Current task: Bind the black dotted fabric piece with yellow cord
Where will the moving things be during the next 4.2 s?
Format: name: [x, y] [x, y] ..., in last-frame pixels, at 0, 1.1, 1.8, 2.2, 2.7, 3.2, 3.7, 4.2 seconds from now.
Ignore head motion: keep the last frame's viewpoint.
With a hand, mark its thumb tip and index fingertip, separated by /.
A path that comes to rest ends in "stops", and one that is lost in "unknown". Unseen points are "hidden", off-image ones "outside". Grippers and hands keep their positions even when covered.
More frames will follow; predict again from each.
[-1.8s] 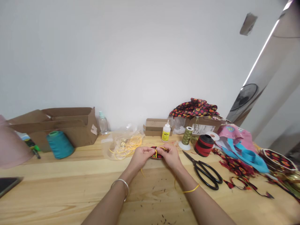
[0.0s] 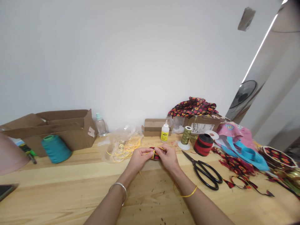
yellow cord: [154, 153] [153, 155] [157, 158] [151, 157] [151, 153] [151, 155] [152, 158] [154, 166]
left hand: [154, 152]/[156, 151] [153, 154]/[153, 158] [152, 157]/[153, 159] [151, 158]/[154, 161] [153, 157]/[155, 160] [151, 157]/[152, 154] stops
right hand: [156, 148]/[156, 153] [158, 146]/[158, 153] [164, 160]/[160, 157] [148, 160]/[148, 154] [153, 159]/[150, 156] [153, 160]/[148, 156] [153, 160]/[153, 162] [247, 174]/[235, 198]

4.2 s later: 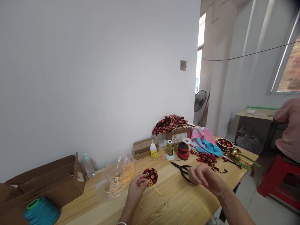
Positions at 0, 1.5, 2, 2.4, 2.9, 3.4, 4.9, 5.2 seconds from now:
yellow cord: [153, 186] [149, 175] stops
right hand: [199, 168]/[200, 184] [152, 170]/[151, 172] [153, 169]/[151, 168] [148, 177]/[146, 176] [151, 173]/[149, 175] [151, 173]/[150, 176] [153, 169]/[151, 172] [152, 170]/[150, 173]

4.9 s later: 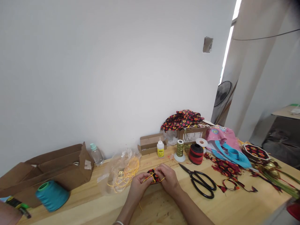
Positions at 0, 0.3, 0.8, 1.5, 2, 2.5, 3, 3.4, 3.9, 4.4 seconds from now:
yellow cord: [153, 177] [153, 178] [153, 178] [152, 179] [153, 179] [153, 180] [153, 178] [152, 177] [155, 182] [159, 183]
right hand: [157, 171]/[155, 174] [156, 172]/[154, 175] [156, 173]/[153, 176] [156, 172]/[155, 175] [157, 173]/[154, 176] [156, 172]/[155, 175] [157, 171]/[155, 174] [158, 170]/[156, 172] [249, 199]/[249, 192] unknown

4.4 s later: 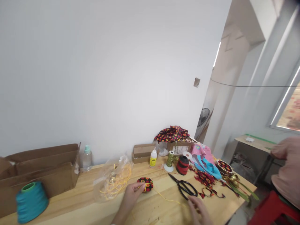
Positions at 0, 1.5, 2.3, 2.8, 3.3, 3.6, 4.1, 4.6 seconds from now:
yellow cord: [152, 189] [146, 188] [148, 188] stops

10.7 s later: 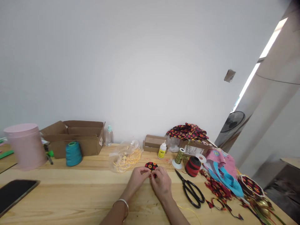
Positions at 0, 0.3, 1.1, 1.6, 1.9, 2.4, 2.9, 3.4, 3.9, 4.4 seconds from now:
left hand: [150, 172]/[151, 172] [150, 172]/[151, 171] [151, 174]/[151, 171] [151, 174]/[152, 170] [151, 173]/[152, 170] [153, 172]/[154, 174] [154, 171]/[155, 172] [154, 173]/[155, 176] [154, 176]/[155, 179] [155, 173]/[156, 172]
right hand: [154, 174]/[151, 174] [153, 174]/[150, 173] [170, 183]/[169, 186] [156, 174]/[156, 172] [153, 173]/[151, 175] [157, 172]/[154, 172] [161, 167]/[159, 169] [162, 165]/[161, 169] [157, 170]/[154, 174] [157, 170]/[155, 173]

